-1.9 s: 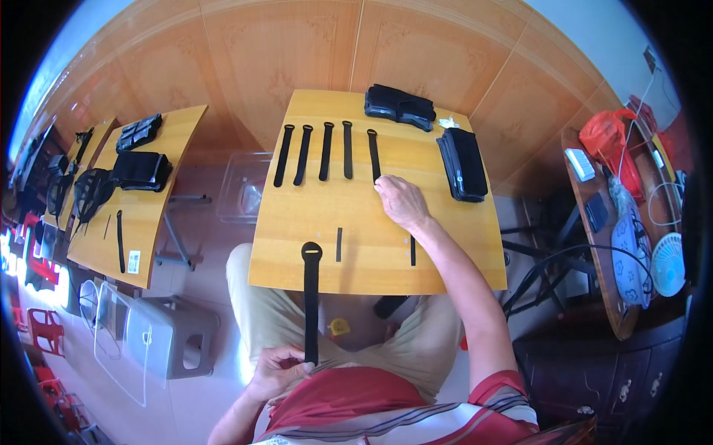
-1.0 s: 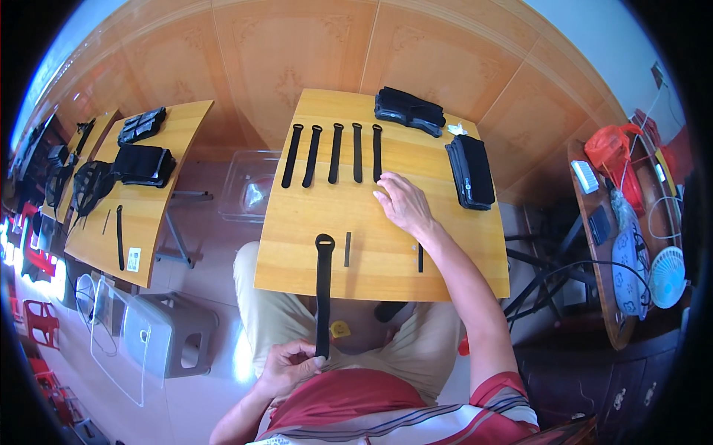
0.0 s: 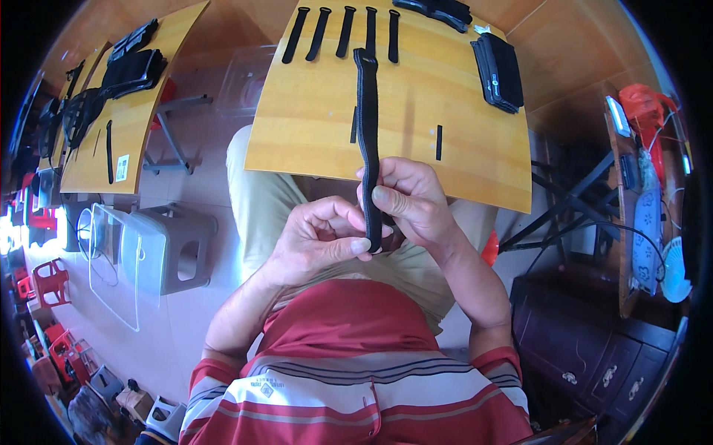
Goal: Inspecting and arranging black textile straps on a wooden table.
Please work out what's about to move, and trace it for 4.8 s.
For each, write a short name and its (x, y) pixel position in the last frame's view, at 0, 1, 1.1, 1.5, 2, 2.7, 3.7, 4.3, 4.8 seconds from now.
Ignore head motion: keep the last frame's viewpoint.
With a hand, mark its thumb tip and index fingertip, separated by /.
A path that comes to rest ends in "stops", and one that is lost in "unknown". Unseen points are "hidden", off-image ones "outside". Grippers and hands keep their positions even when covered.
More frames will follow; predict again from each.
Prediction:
bunch of black straps: (370, 150) (363, 166) (363, 166) (359, 165) (362, 164) (363, 165) (352, 162) (356, 160) (342, 166)
left hand: (360, 242)/(365, 227) (363, 252)/(365, 243) (363, 252)/(365, 243) (370, 248)/(354, 243) (367, 243)/(371, 233) (367, 243)/(369, 238) (366, 244)/(362, 240) stops
right hand: (377, 193)/(359, 177) (375, 199)/(353, 188) (375, 200)/(354, 188) (373, 201)/(355, 189) (373, 196)/(359, 186) (375, 197)/(360, 189) (366, 199)/(356, 184) (368, 193)/(359, 181) (361, 198)/(353, 182)

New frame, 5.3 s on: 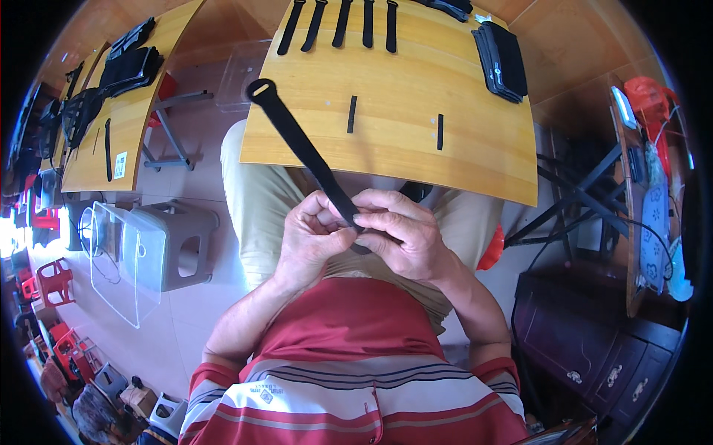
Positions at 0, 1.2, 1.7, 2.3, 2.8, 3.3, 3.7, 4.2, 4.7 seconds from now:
bunch of black straps: (309, 155) (340, 158) (333, 164) (302, 172) (336, 170) (359, 185) (322, 166) (335, 175) (346, 172)
left hand: (354, 228)/(342, 211) (356, 243)/(347, 232) (353, 240)/(345, 235) (356, 240)/(344, 230) (349, 251)/(346, 235) (340, 264)/(342, 253) (352, 251)/(349, 235) (349, 251)/(345, 243) (349, 249)/(346, 243)
right hand: (359, 235)/(361, 219) (373, 242)/(373, 239) (359, 246)/(361, 227) (365, 233)/(368, 227) (363, 249)/(366, 244) (362, 272)/(363, 264) (364, 251)/(366, 243) stops

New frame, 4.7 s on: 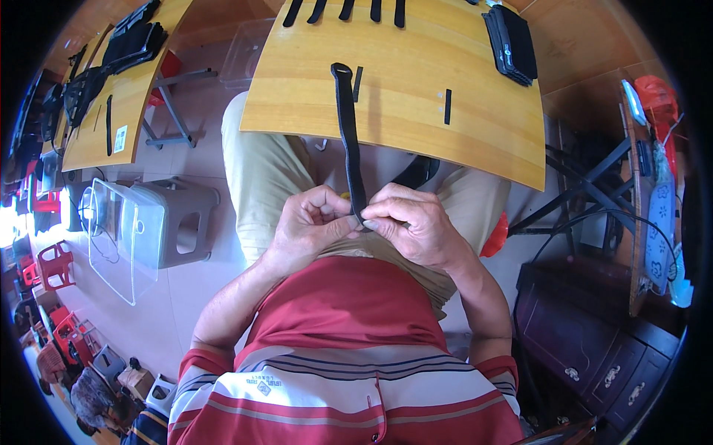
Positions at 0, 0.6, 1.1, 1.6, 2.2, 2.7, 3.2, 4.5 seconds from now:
bunch of black straps: (350, 140) (349, 139) (355, 138) (353, 133) (354, 136) (335, 134) (343, 135) (366, 153)
left hand: (350, 220)/(348, 215) (349, 218)/(348, 214) (348, 220)/(349, 215) (347, 219)/(349, 211) (348, 212)/(347, 209) (344, 213)/(333, 212) (344, 219)/(331, 221) (346, 230)/(335, 234)
right hand: (368, 222)/(367, 215) (365, 220)/(365, 214) (367, 224)/(364, 217) (364, 220)/(366, 213) (361, 215)/(369, 212) (364, 215)/(361, 203) (363, 220)/(361, 211) (373, 238)/(380, 227)

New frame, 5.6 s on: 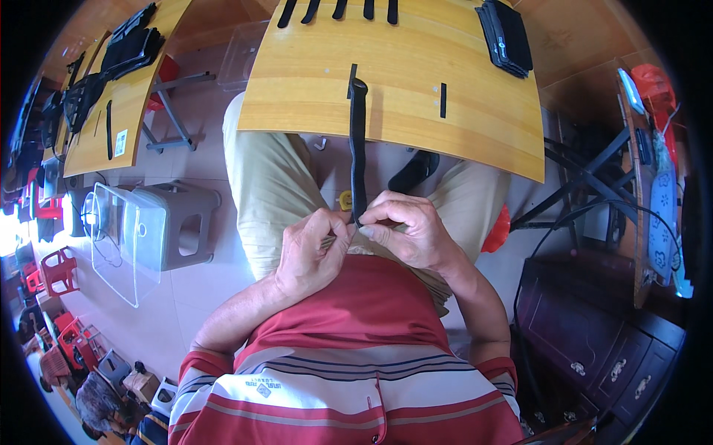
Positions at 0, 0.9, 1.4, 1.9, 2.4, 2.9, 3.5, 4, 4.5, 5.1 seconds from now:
bunch of black straps: (358, 151) (362, 151) (351, 143) (368, 134) (371, 141) (375, 150) (368, 142) (366, 137) (371, 145) (362, 140)
left hand: (349, 229)/(338, 231) (351, 230)/(341, 233) (347, 227)/(339, 229) (353, 223)/(352, 216) (351, 223)/(349, 213) (348, 230)/(346, 222) (349, 231)/(346, 222) (349, 227)/(347, 218) (347, 233)/(344, 223) (340, 236)/(339, 227)
right hand: (365, 228)/(367, 222) (372, 230)/(368, 224) (368, 227)/(369, 219) (368, 226)/(373, 216) (366, 227)/(369, 217) (364, 234)/(365, 225) (372, 227)/(373, 219) (367, 226)/(364, 216) (363, 233)/(366, 225) (353, 240)/(359, 224)

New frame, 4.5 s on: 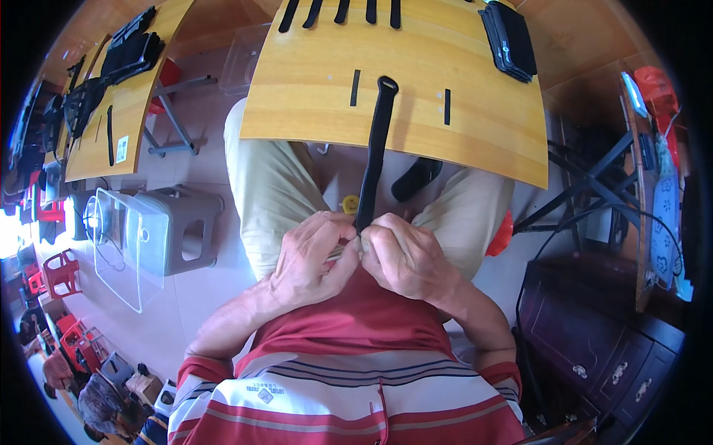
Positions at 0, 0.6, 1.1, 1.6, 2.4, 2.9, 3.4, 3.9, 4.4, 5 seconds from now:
bunch of black straps: (375, 154) (367, 149) (373, 136) (388, 133) (396, 148) (412, 146) (401, 143) (380, 135) (337, 201) (326, 186)
black hook-and-loop strap: hidden hidden hidden hidden hidden hidden hidden hidden (614, 60) (442, 18)
left hand: (351, 243)/(348, 233) (344, 247)/(343, 238) (355, 240)/(356, 231) (352, 239)/(352, 228) (363, 239)/(360, 233) (361, 245)/(358, 239) (357, 222)/(350, 215) (355, 218)/(352, 215) (310, 259)/(303, 257) (305, 248)/(301, 247)
right hand: (368, 242)/(371, 235) (358, 250)/(364, 235) (370, 229)/(372, 222) (368, 228)/(372, 221) (394, 209)/(398, 205) (360, 244)/(377, 215) (355, 224)/(365, 209) (358, 214)/(366, 201) (638, 72)/(629, 68) (447, 35)/(448, 33)

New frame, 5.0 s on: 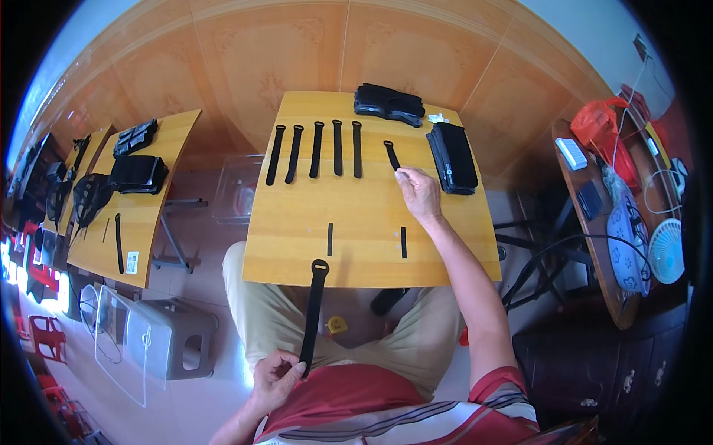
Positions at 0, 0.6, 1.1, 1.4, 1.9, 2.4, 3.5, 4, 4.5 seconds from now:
bunch of black straps: (313, 317) (318, 309) (325, 302) (313, 285) (309, 273) (297, 296) (307, 295) (306, 298) (299, 304)
black hook-and-loop strap: (393, 158) (376, 145) (378, 149) stops
left hand: (301, 365)/(297, 364) (305, 357)/(301, 356) (311, 352)/(307, 351) (311, 338)/(309, 336) (333, 336)/(323, 331) (334, 354)/(329, 345) (336, 354)/(330, 349) stops
right hand: (398, 173)/(399, 169) (376, 171)/(378, 169) (372, 180)/(381, 167) (371, 221)/(373, 214) (332, 343)/(336, 322) (339, 357)/(337, 341) (345, 359)/(342, 342) (348, 362)/(342, 346) (349, 356)/(342, 345)

